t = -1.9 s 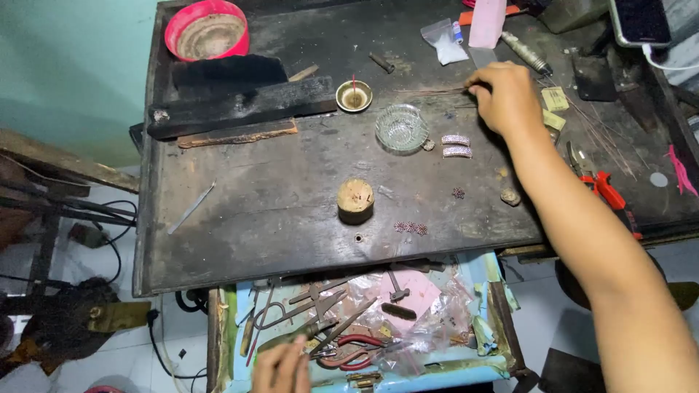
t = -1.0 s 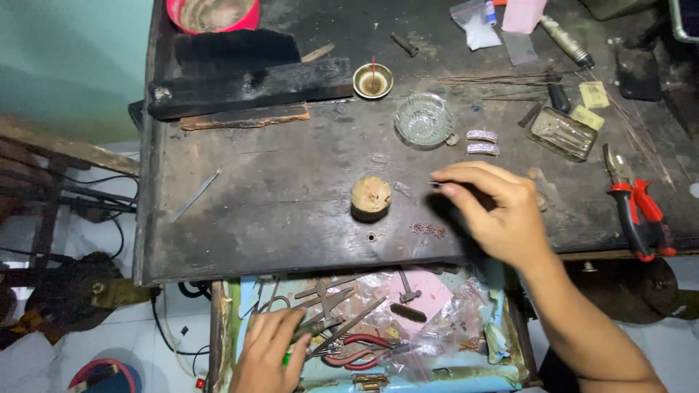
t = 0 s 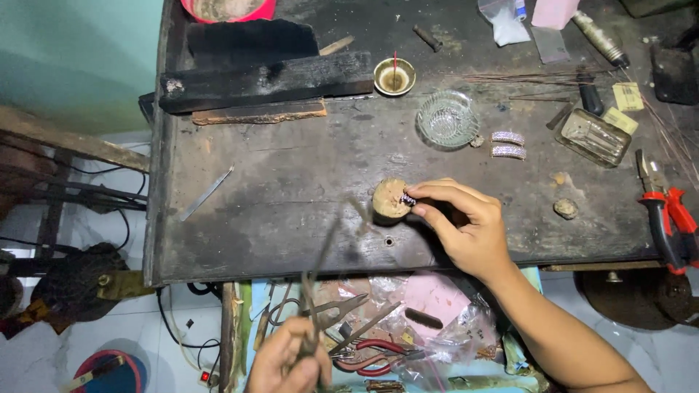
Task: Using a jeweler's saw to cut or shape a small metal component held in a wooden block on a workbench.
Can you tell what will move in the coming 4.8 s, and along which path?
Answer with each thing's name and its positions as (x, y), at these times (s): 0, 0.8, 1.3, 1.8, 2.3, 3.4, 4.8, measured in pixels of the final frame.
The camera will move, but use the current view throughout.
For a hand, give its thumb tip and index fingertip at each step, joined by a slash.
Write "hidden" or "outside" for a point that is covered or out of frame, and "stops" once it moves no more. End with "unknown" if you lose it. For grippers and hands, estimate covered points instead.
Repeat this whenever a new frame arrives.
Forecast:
small jeweled metal flower piece: (407, 200) (447, 207) (409, 191) (410, 201) stops
jeweler's saw with green handle: (320, 273) (303, 259) (326, 250) (421, 236) (420, 235) (432, 224) (431, 220)
left hand: (316, 359)/(325, 350) (317, 334)/(320, 300) (348, 331)/(329, 294) (379, 292)/(385, 263) (381, 288)/(384, 258) (377, 278)/(387, 251) (381, 277)/(383, 255)
right hand: (415, 206)/(412, 197) (453, 213)/(448, 203) (417, 195)/(414, 185) (416, 206)/(416, 197) (415, 213)/(419, 202) (412, 204)/(416, 200) (415, 205)/(417, 201)

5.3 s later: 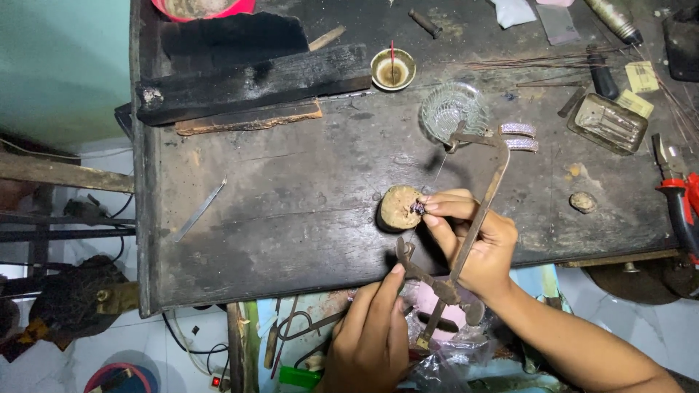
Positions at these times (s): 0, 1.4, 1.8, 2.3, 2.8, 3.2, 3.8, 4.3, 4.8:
jeweler's saw with green handle: (450, 235) (439, 272) (440, 272) (447, 243) (439, 269) (428, 271) (382, 234) (372, 253) (373, 248)
left hand: (397, 299)/(400, 269) (384, 327)/(389, 301) (388, 325)/(388, 300) (388, 303)/(397, 281) (384, 321)/(388, 302) (380, 323)/(385, 299) (382, 315)/(379, 280) (374, 327)/(373, 297) (378, 325)/(377, 290)

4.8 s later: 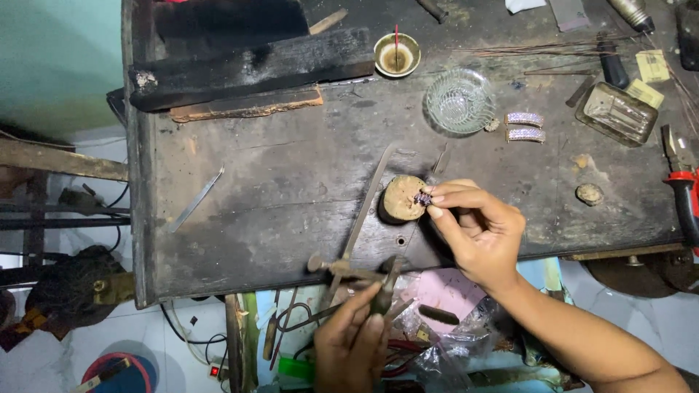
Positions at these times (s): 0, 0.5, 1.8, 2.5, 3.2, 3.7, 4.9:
small jeweled metal flower piece: (423, 199) (422, 199) (423, 199) (423, 198) (422, 197) (424, 196) (448, 198)
jeweler's saw with green handle: (376, 240) (375, 245) (372, 248) (371, 248) (371, 247) (347, 251) (378, 235)
left hand: (380, 317)/(379, 282) (376, 320)/(374, 288) (378, 325)/(376, 292) (376, 325)/(371, 294) (374, 326)/(368, 294) (354, 320)/(345, 293) (382, 311)/(377, 284)
right hand: (433, 207)/(437, 208) (433, 207)/(436, 207) (433, 208)/(437, 207) (433, 205)/(436, 207) (433, 205)/(437, 206) (432, 204)/(439, 205) (438, 212)/(473, 209)

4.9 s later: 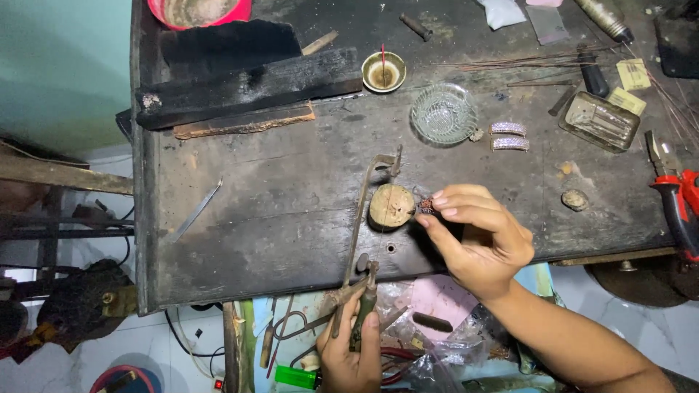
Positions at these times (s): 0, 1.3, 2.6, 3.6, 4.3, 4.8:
small jeweled metal flower piece: (426, 205) (407, 206) (423, 199) (417, 214) (392, 235) (392, 235)
jeweler's saw with green handle: (366, 242) (414, 262) (251, 235) stops
small needle file: hidden hidden hidden (329, 300) (373, 253) (381, 242)
left hand: (370, 316)/(366, 289) (378, 316)/(378, 286) (354, 351)/(359, 346) (325, 312)/(333, 293) (359, 301)/(363, 272) (366, 287)/(370, 261)
right hand: (418, 218)/(449, 215) (415, 216)/(420, 210) (433, 200)/(438, 197) (424, 215)/(431, 212) (393, 238)/(403, 239) (390, 236)/(402, 241)

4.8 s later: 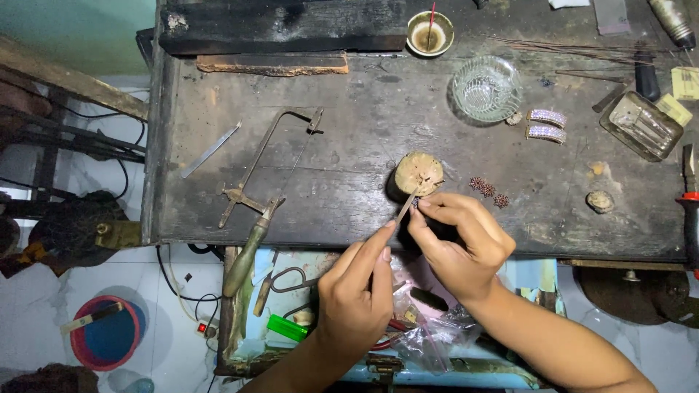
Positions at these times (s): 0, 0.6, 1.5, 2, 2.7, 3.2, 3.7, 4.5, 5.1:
small needle file: (405, 207) (412, 195) (408, 201) (412, 193) (406, 203) stops
left hand: (382, 250)/(391, 225) (390, 232)/(403, 211) (383, 242)/(397, 218) (390, 232)/(402, 207) (378, 240)/(395, 218) (380, 233)/(398, 211) (386, 231)/(405, 215) stops

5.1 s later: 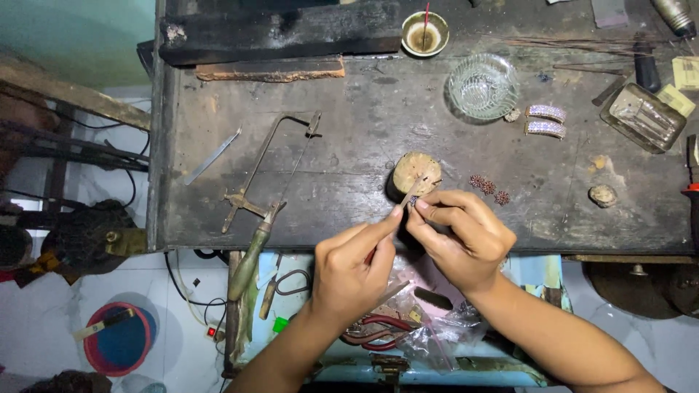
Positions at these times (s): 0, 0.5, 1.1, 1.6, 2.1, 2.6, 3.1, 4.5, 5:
small needle file: (406, 200) (409, 198) (412, 188) (413, 192) (397, 187) (406, 204) (408, 198) (413, 192) (415, 188)
left hand: (382, 234)/(402, 218) (385, 234)/(402, 220) (389, 224)/(407, 210) (387, 230)/(405, 215) (376, 229)/(384, 201) (381, 246)/(394, 216) (384, 238)/(396, 212) (386, 233)/(405, 216) (385, 229)/(405, 214)

